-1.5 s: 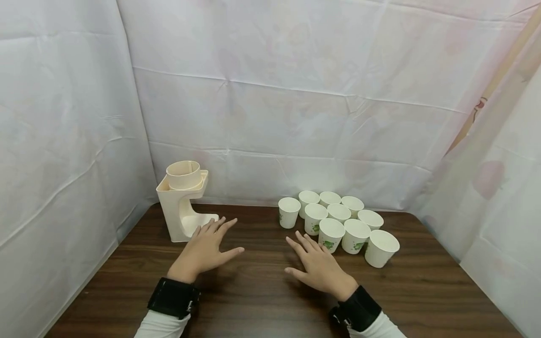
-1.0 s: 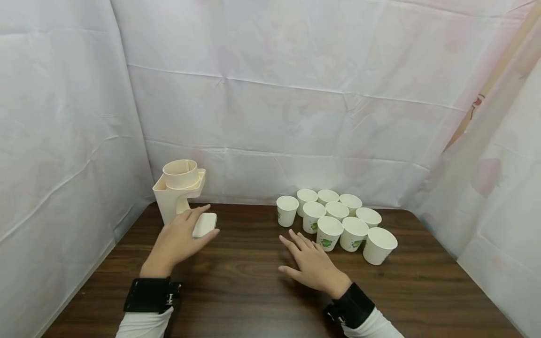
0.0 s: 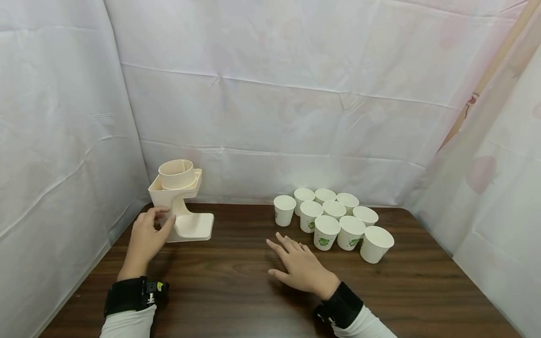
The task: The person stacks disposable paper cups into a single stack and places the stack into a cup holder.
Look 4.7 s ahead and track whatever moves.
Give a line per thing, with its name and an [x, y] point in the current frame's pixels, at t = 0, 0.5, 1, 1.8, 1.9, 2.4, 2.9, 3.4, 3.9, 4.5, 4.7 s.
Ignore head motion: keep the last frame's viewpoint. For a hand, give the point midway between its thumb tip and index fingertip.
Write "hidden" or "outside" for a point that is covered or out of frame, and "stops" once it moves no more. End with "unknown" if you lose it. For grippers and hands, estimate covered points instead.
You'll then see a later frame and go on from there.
cream plastic cup holder: [175, 202] [175, 202] [176, 203] [179, 204] [181, 204] [187, 207] [194, 208] [203, 211] [211, 214] stops
left hand: [166, 214] [156, 210] [158, 207] [162, 207] [163, 208] [170, 210] [177, 212] [187, 215] [195, 218] [199, 220] [198, 223]
right hand: [266, 258] [260, 261] [253, 267] unknown

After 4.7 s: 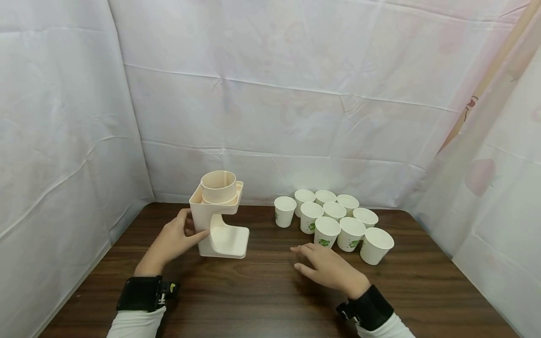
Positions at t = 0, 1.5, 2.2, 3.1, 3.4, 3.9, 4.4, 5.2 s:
white paper cup with green print: [326, 233] [326, 233] [322, 235] [322, 236] [322, 237] [320, 241] [317, 247] [305, 257]
left hand: [199, 223] [203, 253] [217, 249] [226, 252] [231, 250] [245, 248] [260, 254] [276, 257]
right hand: [292, 259] [315, 230] [320, 224] [316, 226] [316, 227] [314, 231] [309, 239] [296, 250]

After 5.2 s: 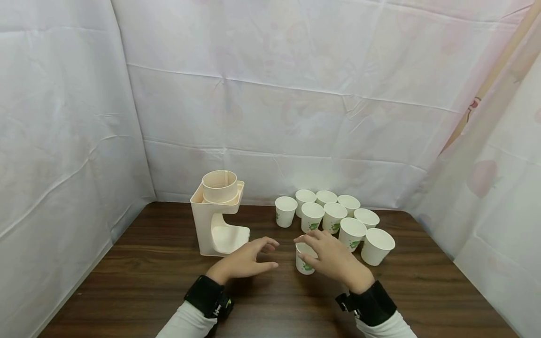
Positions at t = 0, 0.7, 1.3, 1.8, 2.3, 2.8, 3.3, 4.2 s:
white paper cup with green print: [306, 257] [297, 264] [293, 266] stops
left hand: [276, 257] [288, 262] [292, 263] [295, 263] [295, 265] [293, 267] stops
right hand: [296, 250] [287, 259] [282, 264] [280, 266] [284, 262] [300, 250] [328, 236] [366, 230]

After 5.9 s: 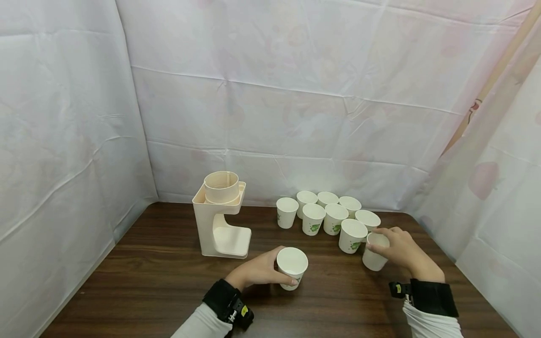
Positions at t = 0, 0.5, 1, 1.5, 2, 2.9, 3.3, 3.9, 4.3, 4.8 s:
white paper cup with green print: [376, 253] [375, 256] [375, 256] [370, 251] [362, 246] [341, 239] [335, 238] [321, 239] [314, 243] [304, 248]
right hand: [371, 241] [371, 244] [370, 245] [364, 241] [358, 236] [341, 232] [336, 231] [322, 237] [313, 241] [300, 250]

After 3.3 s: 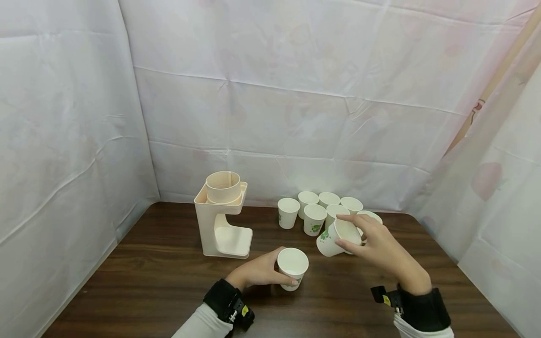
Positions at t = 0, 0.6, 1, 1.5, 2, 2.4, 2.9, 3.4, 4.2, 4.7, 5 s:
white paper cup with green print: [292, 269] [292, 268] [293, 270] [292, 275] stops
white paper cup with green print: [337, 238] [323, 240] [316, 243] [306, 249] [301, 255] [297, 261] [295, 264] stops
right hand: [337, 231] [323, 237] [314, 241] [301, 250] [293, 257] [290, 261] [287, 265] [283, 270] [283, 270] [288, 262] [296, 253]

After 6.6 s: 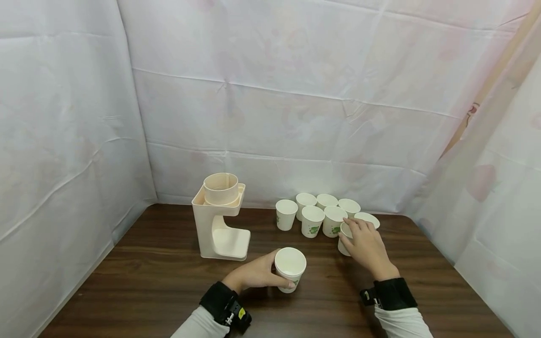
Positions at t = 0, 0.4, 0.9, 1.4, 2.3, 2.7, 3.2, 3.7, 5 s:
white paper cup with green print: [347, 239] [346, 239] [346, 240] [345, 243] [345, 249] [344, 250] [342, 248] [335, 237] [305, 244]
right hand: [343, 228] [343, 228] [343, 230] [341, 231] [338, 238] [336, 240] [335, 239] [331, 231] [303, 241]

